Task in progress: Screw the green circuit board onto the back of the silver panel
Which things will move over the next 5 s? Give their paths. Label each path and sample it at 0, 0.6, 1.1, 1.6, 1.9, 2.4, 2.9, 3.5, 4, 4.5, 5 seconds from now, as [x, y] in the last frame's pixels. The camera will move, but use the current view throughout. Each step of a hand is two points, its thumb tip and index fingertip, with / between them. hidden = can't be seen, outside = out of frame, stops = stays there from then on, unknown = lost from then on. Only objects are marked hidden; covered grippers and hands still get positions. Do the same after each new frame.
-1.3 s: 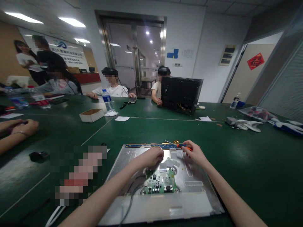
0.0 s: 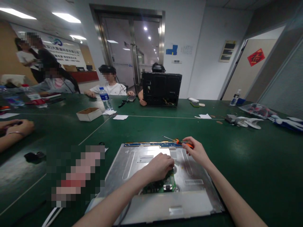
orange and black screwdriver: [183, 143] [184, 143] [184, 142] [186, 141] [188, 139] [184, 140] [179, 149] stops
right hand: [182, 144]/[183, 143] [182, 144]/[183, 143] [183, 143]/[184, 141] [185, 141]/[190, 137] [188, 139]/[192, 136] [186, 136]/[192, 129] [180, 146]/[181, 135] [177, 147]/[176, 137] [173, 151]/[176, 140] [175, 151]/[176, 141] [178, 150]/[176, 139]

